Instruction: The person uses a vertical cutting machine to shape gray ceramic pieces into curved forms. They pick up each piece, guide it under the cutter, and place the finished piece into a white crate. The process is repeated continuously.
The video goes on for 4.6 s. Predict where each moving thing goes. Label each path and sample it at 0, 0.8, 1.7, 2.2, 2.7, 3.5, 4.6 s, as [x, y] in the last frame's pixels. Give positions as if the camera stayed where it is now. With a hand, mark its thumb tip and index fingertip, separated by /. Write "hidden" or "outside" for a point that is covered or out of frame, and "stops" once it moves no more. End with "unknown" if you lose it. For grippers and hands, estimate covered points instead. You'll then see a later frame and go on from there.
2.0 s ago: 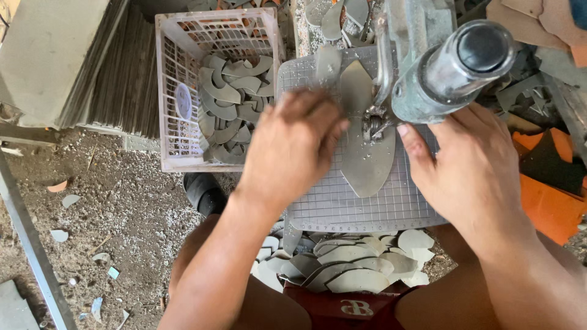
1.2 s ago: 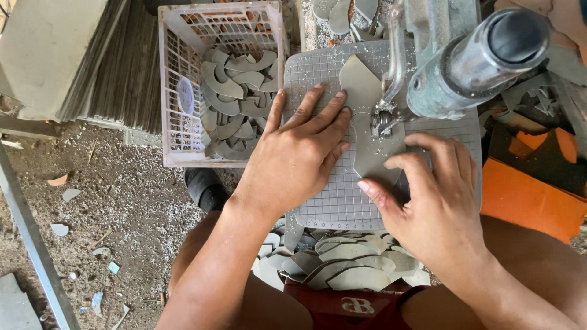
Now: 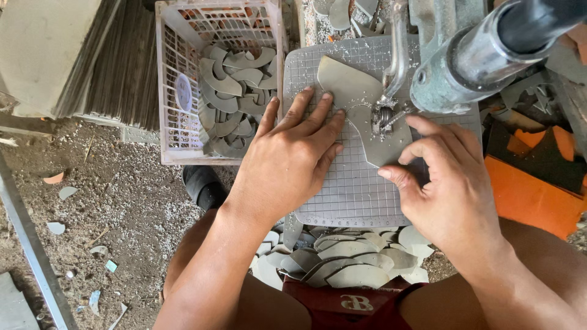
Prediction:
large gray curved piece: [365, 105] [358, 100] [351, 94] [349, 93] [345, 91] [342, 88] [323, 71]
left hand: [334, 146]/[339, 115] [332, 151]/[338, 118] [331, 154]/[338, 119] [328, 156]/[331, 132] [329, 158]/[332, 131] [329, 159]/[330, 133] [289, 97]/[264, 103]
right hand: [383, 173]/[409, 160] [390, 160]/[417, 151] [397, 141]/[421, 135] [399, 135]/[425, 130] [398, 128]/[419, 113] [399, 118]/[418, 109] [404, 77]/[432, 65]

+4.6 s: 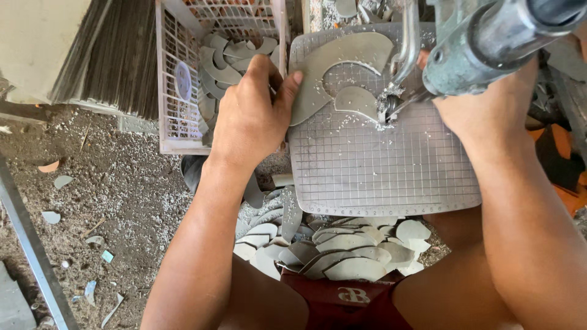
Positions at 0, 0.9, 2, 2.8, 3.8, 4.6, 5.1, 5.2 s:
large gray curved piece: [328, 57] [239, 53] stops
large gray curved piece: hidden [287, 191] [382, 137] [370, 124] [385, 124] [392, 119] stops
left hand: [299, 74]/[273, 81] [169, 107]/[158, 104] [339, 186]/[321, 147] [337, 140]/[334, 84] [358, 147]/[334, 98] [383, 147]/[349, 104] [392, 143]/[354, 106] [394, 141]/[356, 106]
right hand: [418, 58]/[450, 45] [280, 201]/[305, 193] [440, 159]/[433, 131] [415, 171]/[415, 151] [439, 137]/[461, 117] [448, 82]/[460, 70] [490, 60]/[484, 56] [491, 59]/[490, 56]

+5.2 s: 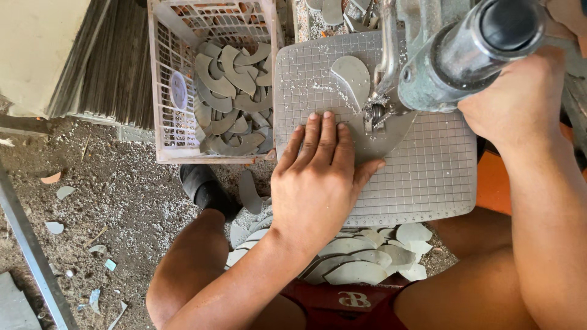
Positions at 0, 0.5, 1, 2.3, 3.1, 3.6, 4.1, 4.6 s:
large gray curved piece: [378, 139] [374, 140] [367, 140] [370, 126] [367, 119] [364, 113] [357, 102] [351, 99]
left hand: [378, 160]/[339, 127] [356, 193]/[338, 134] [336, 188]/[327, 157] [383, 186]/[359, 159] [315, 91]/[305, 59] [335, 149]/[339, 123] [339, 156]/[338, 117] [344, 161]/[334, 114]
right hand: [470, 74]/[469, 71] [430, 107]/[431, 92] [396, 160]/[405, 122] [401, 133]/[403, 115] [360, 190]/[398, 159] [368, 177]/[392, 160] [375, 169]/[403, 157] [384, 158]/[408, 145]

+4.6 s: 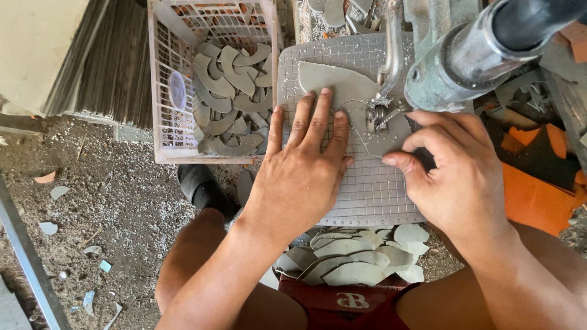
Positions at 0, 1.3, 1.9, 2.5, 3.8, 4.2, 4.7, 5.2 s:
large gray curved piece: [356, 99] [342, 90] [336, 88] [312, 46] [207, 88] stops
large gray curved piece: hidden hidden hidden hidden hidden [423, 192] [400, 170] [394, 147]
left hand: [347, 162]/[339, 114] [363, 159]/[335, 115] [367, 156]/[333, 113] [279, 101]/[248, 62] [179, 135]/[169, 141] [327, 206]/[313, 195] [348, 202]/[354, 187] [368, 188]/[359, 166]
right hand: [387, 158]/[411, 147] [387, 127]/[415, 109] [398, 121]/[410, 100] [459, 71]/[467, 56] [321, 240]/[299, 222] [447, 189]/[452, 143] [449, 178]/[437, 141] [444, 148]/[425, 114]

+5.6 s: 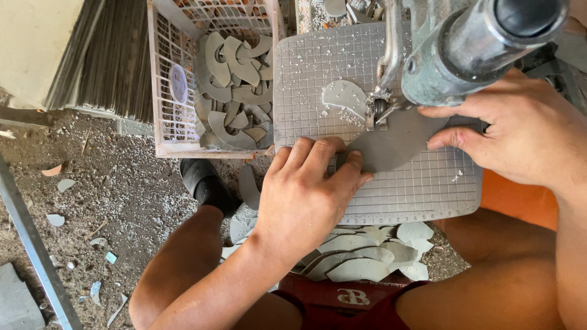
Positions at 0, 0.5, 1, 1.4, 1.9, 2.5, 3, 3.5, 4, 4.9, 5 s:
large gray curved piece: [394, 142] [394, 141] [389, 139] [385, 135] [381, 135] [382, 132] [377, 137] [378, 133] [379, 131] stops
left hand: [367, 181]/[356, 162] [360, 175]/[352, 155] [342, 155]/[328, 133] [337, 142]/[313, 121] [333, 127]/[309, 95] [336, 106]/[312, 61] [364, 189]/[342, 142] [378, 181]/[341, 123] [366, 160]/[339, 110] [355, 131]/[351, 80] [355, 129]/[354, 75]
right hand: [438, 141]/[428, 108] [436, 147]/[430, 112] [427, 162]/[429, 123] [412, 167]/[425, 131] [400, 171]/[426, 141] [382, 169]/[421, 138] [442, 176]/[425, 156] [415, 193]/[415, 161] [395, 196]/[406, 162] [371, 189]/[394, 157] [368, 186]/[393, 156]

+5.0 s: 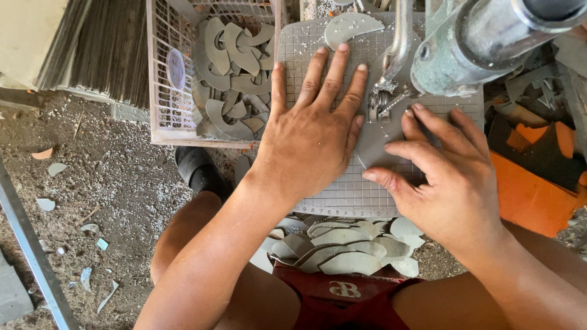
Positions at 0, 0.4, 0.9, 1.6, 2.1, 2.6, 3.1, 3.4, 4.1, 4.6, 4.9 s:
large gray curved piece: [385, 119] [387, 117] [384, 123] [384, 111] [383, 104] [383, 98] [381, 92] [378, 90] [374, 80] [378, 36] outside
small gray crescent offcut: [351, 27] [351, 27] [351, 27] [351, 27] [351, 27] [351, 27] [351, 27] [351, 27] [351, 27] [340, 7] hidden
left hand: [358, 119]/[359, 65] [358, 108]/[369, 56] [385, 172]/[354, 147] [379, 154]/[355, 127] [373, 142]/[356, 120] [368, 132]/[356, 106] [368, 126]/[360, 98] [368, 121]/[360, 93] [366, 114]/[358, 88] [375, 72]/[347, 45] [315, 6]/outside
right hand: [367, 177]/[394, 148] [360, 172]/[390, 146] [416, 146]/[421, 111] [408, 157]/[408, 117] [403, 149]/[407, 113] [396, 147]/[407, 109] [395, 145]/[409, 109] [395, 141]/[408, 107] [399, 130]/[412, 103] [408, 122]/[418, 108] [410, 118]/[417, 94]

